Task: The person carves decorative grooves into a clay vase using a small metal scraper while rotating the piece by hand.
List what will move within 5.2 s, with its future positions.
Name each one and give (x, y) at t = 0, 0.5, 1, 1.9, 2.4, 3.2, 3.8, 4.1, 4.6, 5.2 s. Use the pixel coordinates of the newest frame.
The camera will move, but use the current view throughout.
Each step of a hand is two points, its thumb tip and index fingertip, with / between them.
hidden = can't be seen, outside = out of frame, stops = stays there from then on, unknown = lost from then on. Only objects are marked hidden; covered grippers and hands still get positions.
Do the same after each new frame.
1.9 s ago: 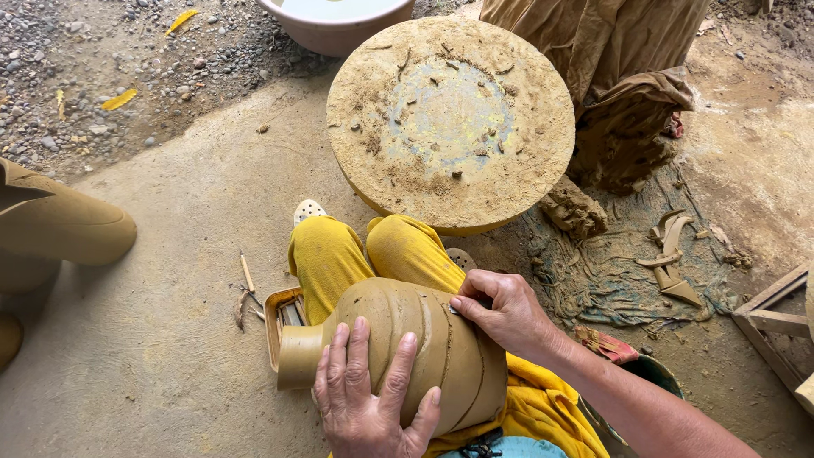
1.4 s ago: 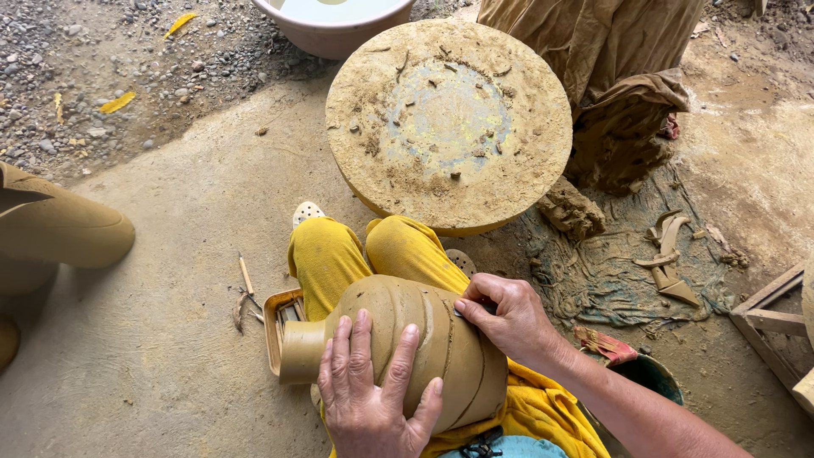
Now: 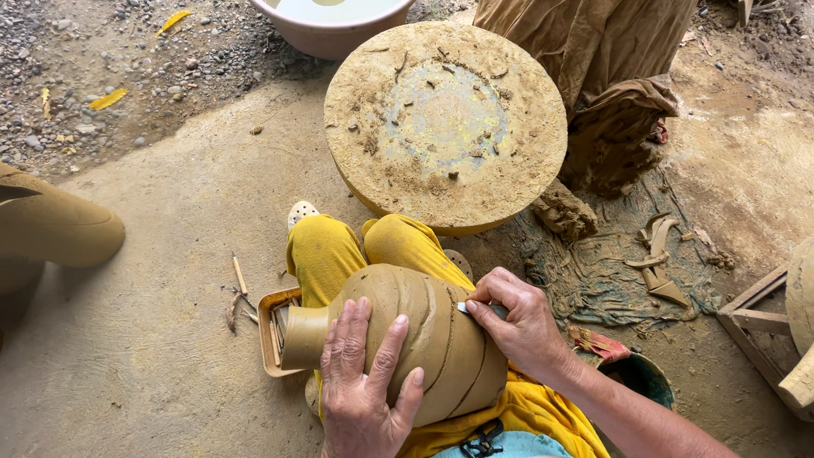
clay vase with carved grooves: (407, 341) (410, 339) (412, 335) (415, 332) (416, 330) (418, 342) (407, 353) (420, 352) (426, 348) (415, 352)
small metal scraper: (478, 309) (480, 313) (483, 314) (486, 321) (485, 325) (484, 309) (475, 282) (471, 271) (468, 301) (472, 306)
left hand: (417, 370)/(400, 321) (421, 359)/(405, 310) (426, 349)/(409, 300) (431, 337)/(413, 289) (433, 328)/(413, 282) (429, 365)/(408, 317) (425, 439)/(354, 362) (443, 383)/(374, 316) (423, 380)/(400, 319) (423, 378)/(393, 324)
right hand: (469, 306)/(474, 306) (472, 308)/(479, 309) (475, 310)/(483, 308) (478, 317)/(487, 313) (478, 321)/(486, 319) (455, 331)/(479, 289) (467, 273)/(450, 284) (460, 265)/(451, 259) (470, 302)/(456, 295) (468, 308)/(465, 304)

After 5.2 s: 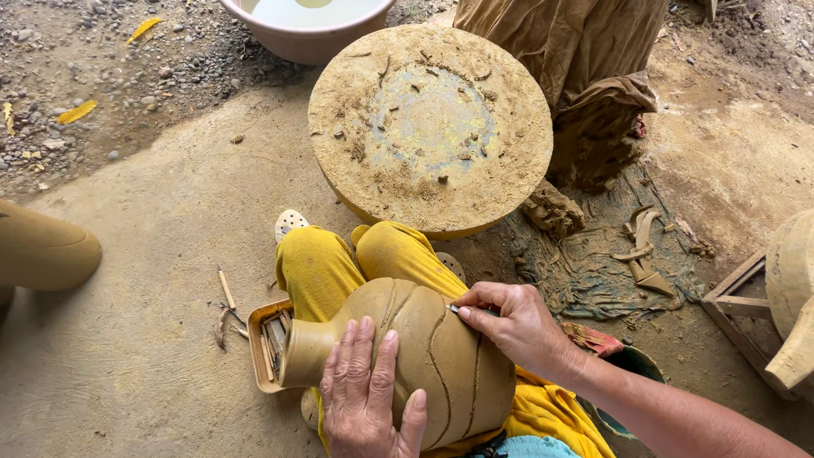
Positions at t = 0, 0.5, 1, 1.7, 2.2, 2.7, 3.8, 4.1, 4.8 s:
small metal scraper: (466, 309) (473, 320) (473, 315) (468, 327) (465, 330) (462, 331) (453, 338) (453, 340) (473, 283)
left hand: (421, 386)/(388, 333) (425, 379)/(393, 326) (425, 380)/(396, 327) (425, 377)/(396, 324) (427, 375)/(396, 323) (426, 375)/(394, 321) (422, 373)/(394, 316) (422, 371)/(396, 315) (404, 447)/(369, 372)
right hand: (462, 311)/(458, 307) (464, 320)/(463, 314) (466, 314)/(464, 307) (459, 329)/(457, 317) (457, 333)/(455, 318) (455, 334)/(454, 319) (451, 344)/(453, 328) (451, 349)/(456, 330) (472, 280)/(467, 282)

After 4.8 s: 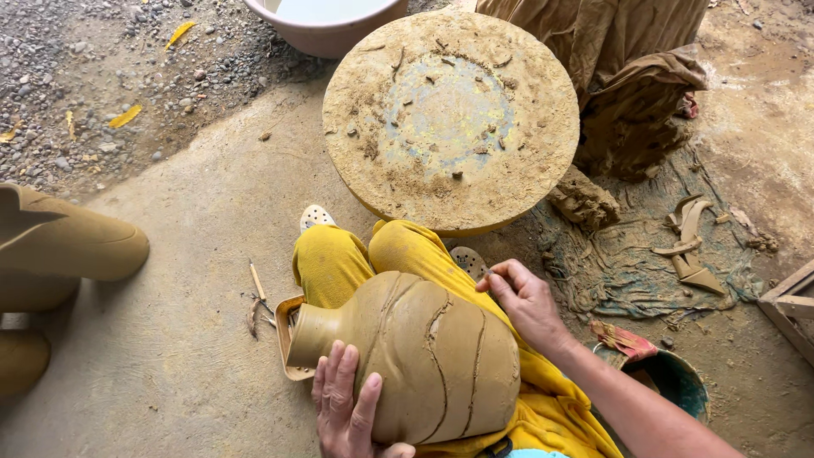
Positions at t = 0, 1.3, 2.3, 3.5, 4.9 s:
small metal scraper: (491, 282) (448, 302) (463, 310) (485, 330) (505, 315)
left hand: (407, 447)/(374, 372) (421, 397)/(387, 344) (420, 386)/(392, 333) (419, 378)/(390, 321) (421, 389)/(384, 313)
right hand: (490, 279)/(486, 282) (439, 307)/(439, 303) (453, 319)/(455, 314) (466, 337)/(467, 330) (497, 333)/(499, 319)

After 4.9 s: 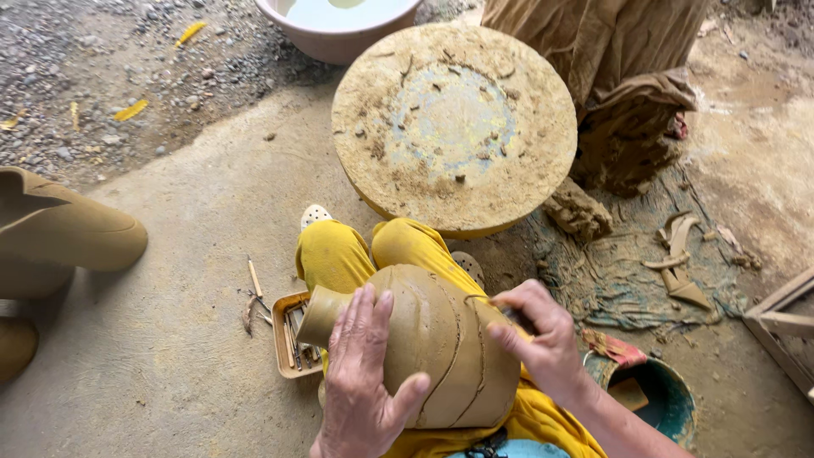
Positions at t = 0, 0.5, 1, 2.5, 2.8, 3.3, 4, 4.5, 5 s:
clay vase with carved grooves: (422, 346) (415, 361) stops
small metal scraper: (504, 309) (471, 243) (458, 264) (471, 310) (470, 312) (472, 316) (472, 321) (468, 324) (470, 330)
left hand: (423, 375)/(388, 301) (400, 411)/(345, 337) (419, 375)/(375, 316) (425, 379)/(409, 325) (426, 377)/(410, 324) (426, 379)/(410, 325) (424, 371)/(409, 319) (427, 364)/(411, 314) (429, 365)/(412, 312)
right hand: (496, 326)/(498, 313) (470, 248)/(459, 246) (463, 267)/(459, 259) (462, 314)/(462, 308) (465, 317)/(465, 310) (465, 321)/(464, 314) (465, 324)/(467, 318) (467, 324)/(468, 318) (470, 330)/(471, 323)

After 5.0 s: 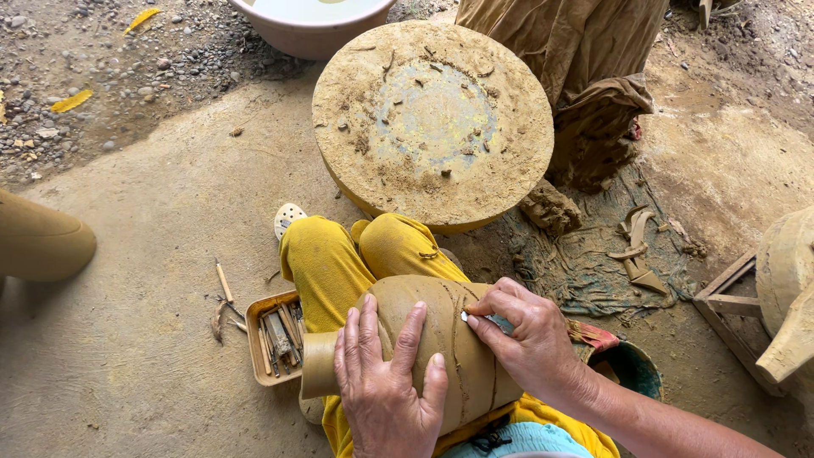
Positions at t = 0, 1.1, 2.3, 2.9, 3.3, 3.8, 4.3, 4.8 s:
clay vase with carved grooves: (425, 356) (421, 353) (422, 347) (428, 342) (437, 340) (449, 346) (444, 349) (449, 346)
small metal scraper: (480, 319) (479, 334) (467, 342) (468, 354) (501, 199) (471, 175) stops
left hand: (437, 357)/(419, 304) (437, 354)/(417, 300) (434, 348)/(416, 293) (434, 340)/(416, 288) (427, 356)/(398, 295) (435, 374)/(404, 318) (408, 366)/(381, 294) (379, 347)/(354, 307)
right hand: (473, 321)/(473, 314) (474, 334)/(472, 324) (470, 347)/(468, 335) (477, 360)/(477, 346) (509, 205)/(498, 190) (532, 261)/(530, 255) (630, 395)/(619, 373) (625, 401)/(625, 389)

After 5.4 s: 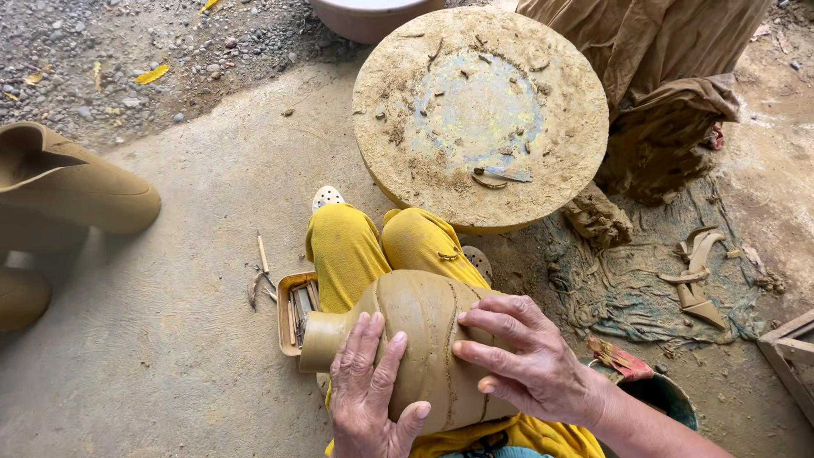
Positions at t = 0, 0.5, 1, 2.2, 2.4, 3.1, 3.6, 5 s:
clay vase with carved grooves: (424, 349) (421, 350) (419, 345) (421, 340) (428, 342) (421, 344) (418, 329) (425, 325)
left hand: (428, 401)/(397, 335) (425, 403)/(397, 339) (419, 382)/(400, 320) (413, 363)/(396, 305) (413, 379)/(396, 317) (418, 402)/(398, 328) (421, 354)/(416, 301) (416, 343)/(411, 292)
right hand: (474, 387)/(457, 343) (474, 333)/(461, 306) (471, 341)/(460, 309) (468, 393)/(451, 351) (470, 339)/(456, 296) (479, 368)/(443, 330) (469, 366)/(458, 328) (477, 393)/(459, 369)

